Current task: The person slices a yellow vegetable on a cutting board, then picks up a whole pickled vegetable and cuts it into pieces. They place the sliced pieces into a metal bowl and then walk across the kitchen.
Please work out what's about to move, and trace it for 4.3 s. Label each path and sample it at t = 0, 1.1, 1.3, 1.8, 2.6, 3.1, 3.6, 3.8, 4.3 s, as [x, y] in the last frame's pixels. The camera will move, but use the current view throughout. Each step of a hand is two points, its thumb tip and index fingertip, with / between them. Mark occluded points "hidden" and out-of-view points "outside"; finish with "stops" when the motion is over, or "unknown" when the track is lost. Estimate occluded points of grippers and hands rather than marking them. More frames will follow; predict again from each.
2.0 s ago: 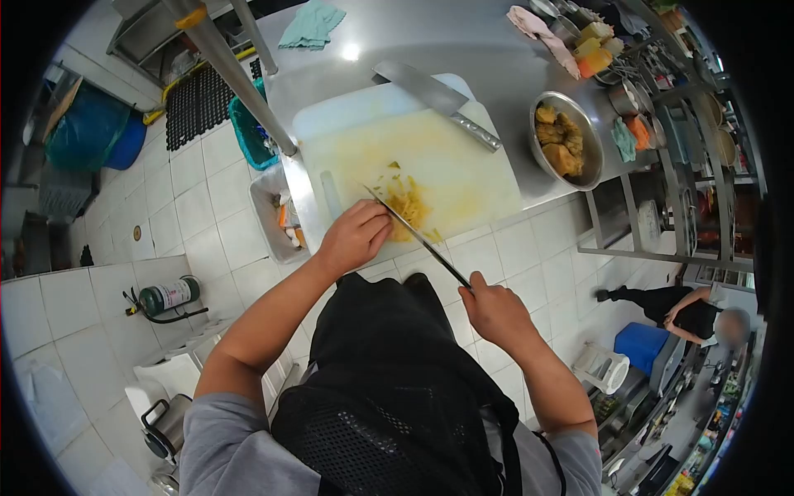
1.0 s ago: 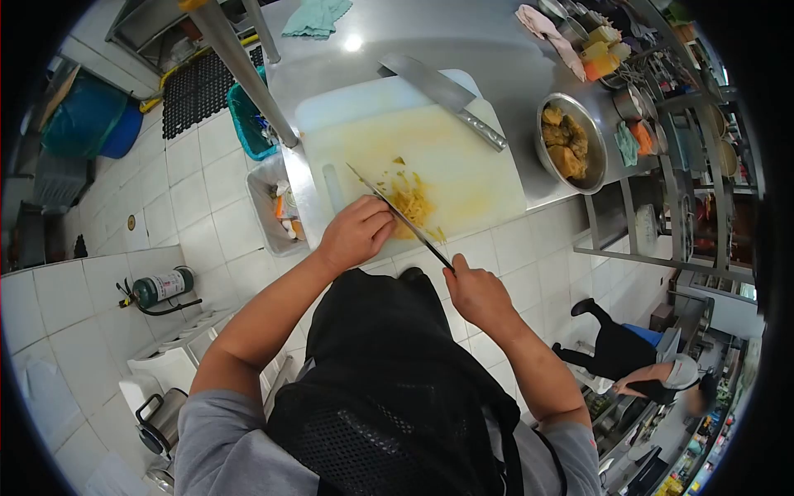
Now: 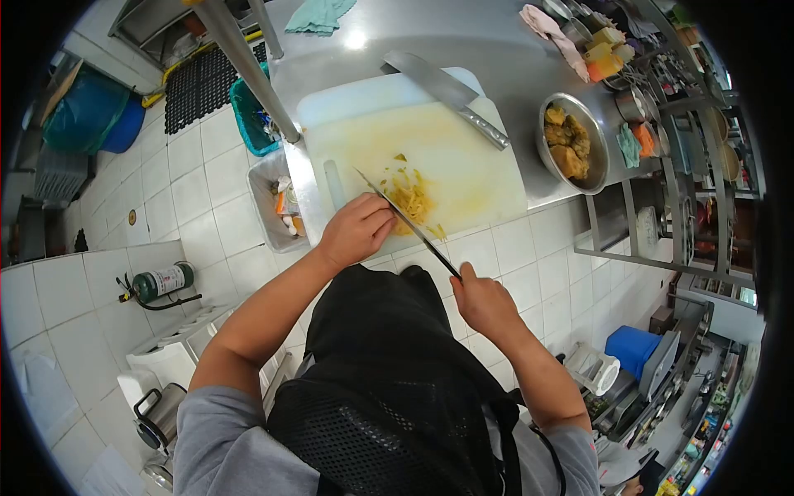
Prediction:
long black-handled knife: [416, 231] [402, 215] [419, 235] [413, 233] [395, 214] [412, 234] [411, 230] [407, 232] [406, 234]
right hand: [452, 277]/[468, 280] [441, 258]/[454, 258] [454, 282]/[469, 284] [450, 279]/[464, 281] [429, 259]/[443, 259] [454, 281]/[471, 284] [454, 275]/[470, 278] [444, 276]/[458, 278] [440, 274]/[454, 276]

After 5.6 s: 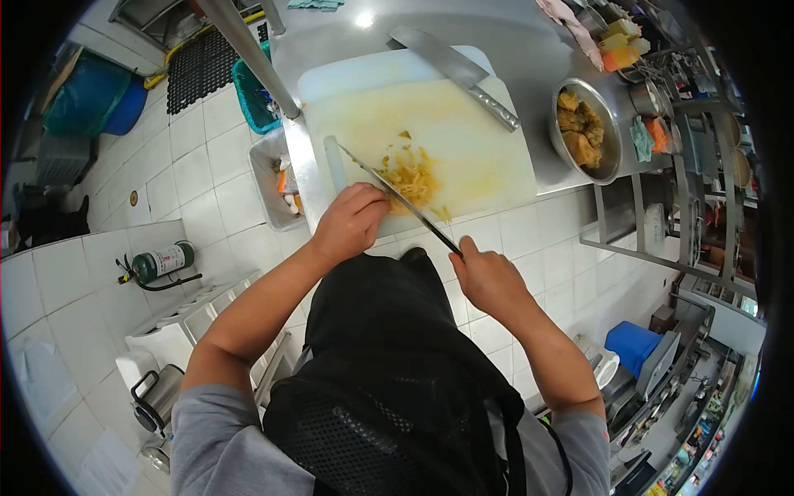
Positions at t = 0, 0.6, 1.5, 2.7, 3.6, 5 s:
long black-handled knife: [408, 206] [411, 221] [406, 218] [395, 209] [398, 217] [408, 235]
left hand: [383, 208]/[387, 204] [380, 208]/[383, 207] [374, 211]/[382, 207] [372, 215]/[380, 211] [371, 215]/[380, 214] [376, 219]/[380, 221]
right hand: [454, 254]/[469, 255] [455, 268]/[470, 271] [450, 263]/[466, 265] [436, 253]/[451, 254] [437, 257]/[445, 251] [446, 272]/[456, 264]

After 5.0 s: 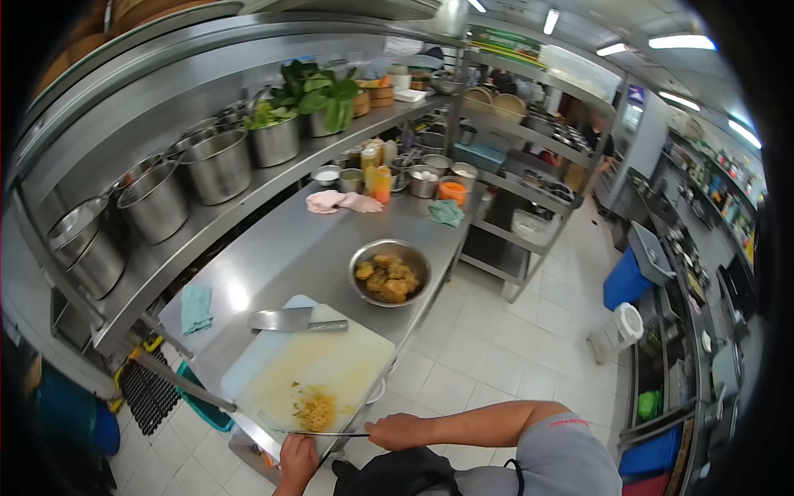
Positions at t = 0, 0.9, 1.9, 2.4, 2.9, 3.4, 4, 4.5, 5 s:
long black-handled knife: [333, 434] [329, 434] [331, 443] [334, 404] [357, 407] [414, 379] [401, 392] [397, 393] [394, 393]
sliced yellow pickled vegetable: [315, 409] [315, 409] [315, 409] [317, 392] stops
left hand: [312, 438]/[314, 438] [312, 445]/[312, 445] [251, 439]/[249, 436] [270, 442]/[263, 434] [376, 414]/[363, 389] [300, 385]/[292, 369] [293, 390]/[293, 387] [277, 402]/[277, 401] [323, 411]/[322, 411]
right hand: [371, 436]/[377, 427] [365, 439]/[369, 430] [374, 440]/[383, 436] [375, 405]/[381, 398] [394, 409]/[400, 400] [466, 389]/[474, 376] [445, 406]/[455, 394] [440, 408]/[450, 396] [438, 409]/[448, 398]

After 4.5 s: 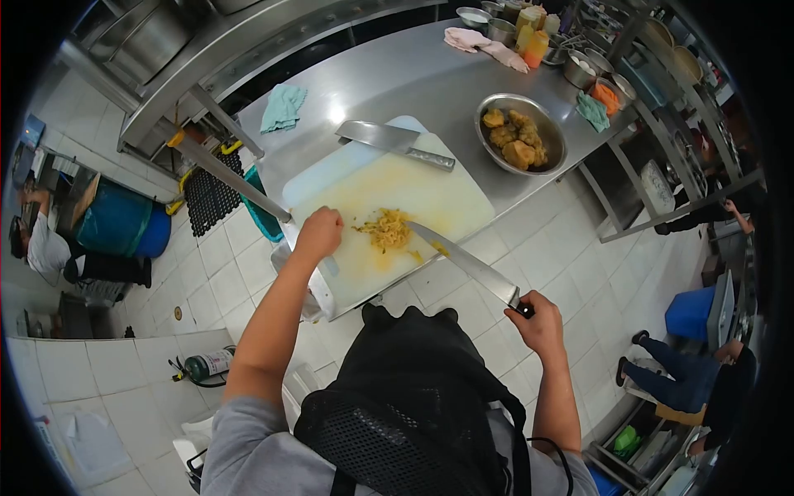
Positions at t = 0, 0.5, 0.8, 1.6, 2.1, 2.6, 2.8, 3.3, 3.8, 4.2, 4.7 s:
long black-handled knife: [474, 268] [471, 267] [466, 266] [463, 264] [461, 262] [458, 256] [454, 255] [431, 268] [490, 274] [499, 292] [515, 302]
left hand: [337, 225]/[338, 224] [385, 253]/[384, 252] [357, 244]/[355, 236] [357, 248]/[359, 245] [355, 266]/[356, 264] [271, 292]/[270, 282] [280, 282]/[276, 271] [428, 283]/[431, 251] [408, 269]/[412, 238] [423, 259]/[433, 229] [425, 265]/[436, 223]
right hand: [508, 310]/[524, 303] [504, 311]/[521, 304] [502, 310]/[518, 303] [499, 308]/[516, 302] [498, 304]/[514, 297] [500, 300]/[514, 294] [495, 297]/[508, 289] [478, 306]/[489, 293] [516, 324]/[523, 321] [518, 339]/[523, 335] [524, 347]/[529, 346]

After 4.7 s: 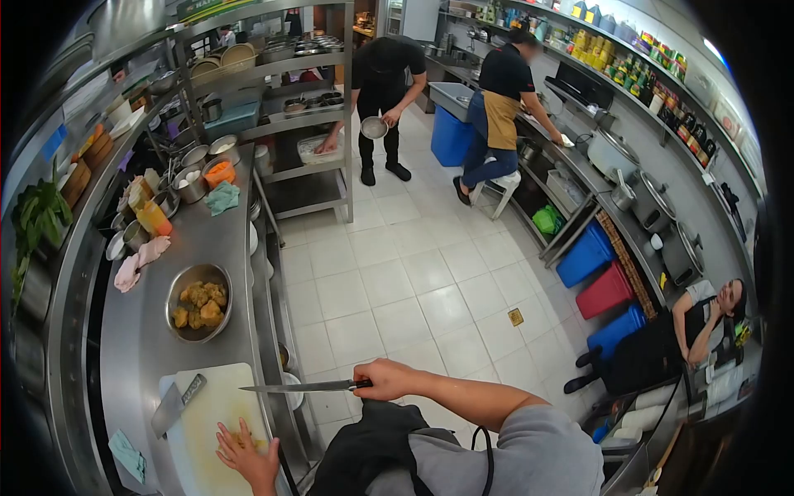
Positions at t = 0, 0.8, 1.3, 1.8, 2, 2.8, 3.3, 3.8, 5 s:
long black-handled knife: [313, 387] [301, 389] [256, 410] [256, 410] [271, 406] [262, 462] [246, 469] [220, 366] [249, 260]
sliced yellow pickled vegetable: [243, 443] [243, 443] [243, 443] [243, 443] [243, 443] [244, 449] [229, 455] [196, 362] [198, 324]
left hand: [268, 439]/[236, 419] [229, 446]/[212, 439] [226, 488]/[210, 487] [234, 491]/[221, 489] [234, 477]/[219, 475] [235, 446]/[214, 444] [212, 451]/[202, 449] [181, 345]/[173, 342] [185, 301]/[176, 293]
right hand: [357, 390]/[361, 381] [342, 389]/[343, 380] [294, 414]/[280, 404] [292, 412]/[284, 406] [299, 406]/[303, 409] [283, 465]/[288, 468] [273, 476]/[277, 473] [244, 375]/[241, 370] [283, 256]/[281, 260]

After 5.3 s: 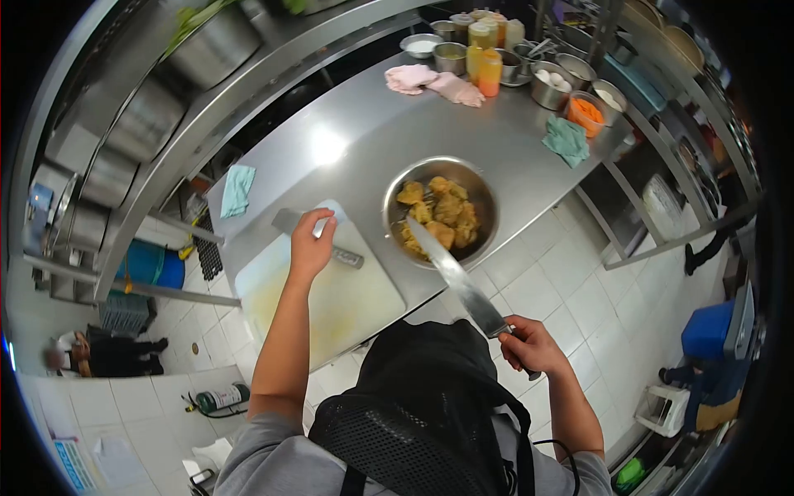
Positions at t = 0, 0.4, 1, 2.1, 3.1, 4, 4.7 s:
long black-handled knife: [469, 295] [376, 327] [320, 362] [482, 293] [521, 336] [532, 347] [563, 350]
left hand: [332, 217]/[330, 208] [252, 302]/[256, 294] [264, 318]/[264, 305] [463, 282]/[467, 245] [423, 245]/[417, 221] [443, 259]/[459, 223] [443, 259]/[462, 243]
right hand: [500, 331]/[494, 328] [403, 357]/[403, 358] [337, 375]/[343, 379] [499, 312]/[489, 313] [527, 374]/[519, 368] [531, 380]/[523, 374] [560, 379]/[551, 377]

